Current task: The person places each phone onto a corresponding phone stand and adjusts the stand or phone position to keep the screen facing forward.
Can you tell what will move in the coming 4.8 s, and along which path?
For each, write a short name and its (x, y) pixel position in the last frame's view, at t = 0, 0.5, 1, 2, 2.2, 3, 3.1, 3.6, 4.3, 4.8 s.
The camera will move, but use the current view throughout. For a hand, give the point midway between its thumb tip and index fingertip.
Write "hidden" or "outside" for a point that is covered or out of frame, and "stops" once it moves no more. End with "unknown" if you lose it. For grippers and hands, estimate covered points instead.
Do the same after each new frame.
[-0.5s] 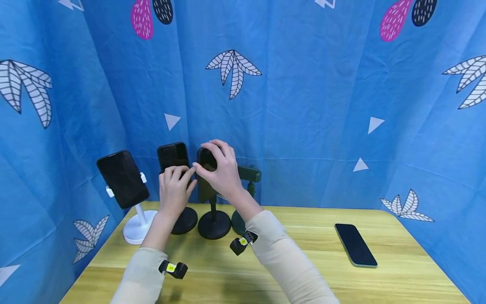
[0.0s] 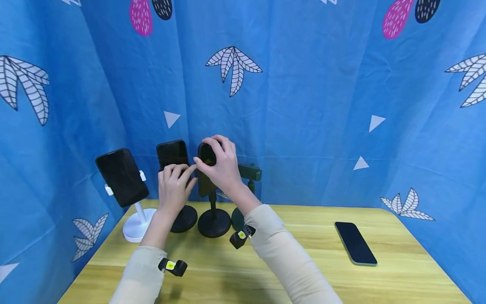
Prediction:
right hand: (201, 151) (196, 150) (198, 149) (200, 148) (200, 147) (200, 146) (200, 146) (199, 145) (197, 144) (195, 143)

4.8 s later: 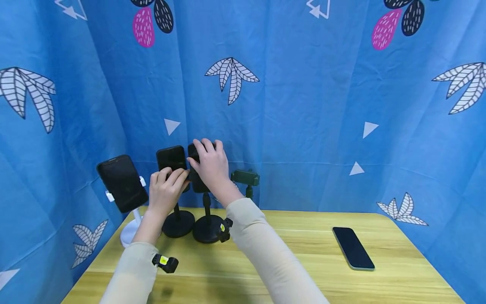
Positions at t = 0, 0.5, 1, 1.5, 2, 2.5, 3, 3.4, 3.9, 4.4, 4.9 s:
left hand: (192, 174) (192, 177) (193, 180) (196, 186) (208, 185) (225, 181) (237, 178) (240, 176) (243, 178) (246, 180) (247, 180)
right hand: (194, 149) (195, 151) (204, 154) (218, 159) (241, 166) (264, 178) (293, 187) (317, 196) (332, 203) (335, 215) (338, 224)

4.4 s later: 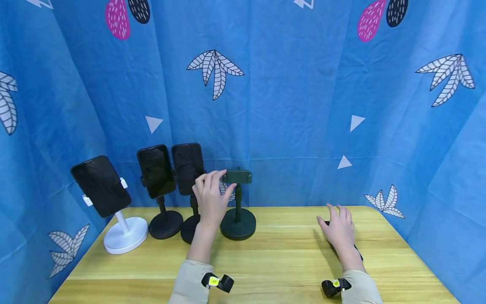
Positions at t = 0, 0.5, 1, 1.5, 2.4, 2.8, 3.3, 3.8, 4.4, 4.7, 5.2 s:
smartphone with pale green edge: (340, 241) (340, 240) (340, 241) (339, 240) (339, 239) (339, 238) (333, 231) (330, 222) (319, 214) (305, 211) (287, 206)
right hand: (324, 210) (327, 219) (328, 223) (327, 222) (327, 221) (326, 220) (326, 212) (324, 202) (314, 193) (305, 192) (289, 188)

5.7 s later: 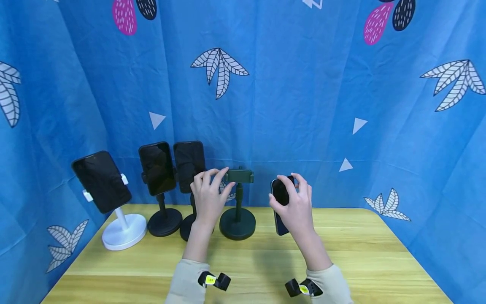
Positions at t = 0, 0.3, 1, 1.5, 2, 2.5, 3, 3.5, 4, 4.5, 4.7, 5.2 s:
smartphone with pale green edge: (284, 205) (276, 202) (264, 193) (261, 186) (253, 180) (244, 177) (240, 176) stops
right hand: (275, 186) (267, 185) (256, 175) (253, 167) (245, 162) (236, 158) (233, 156) stops

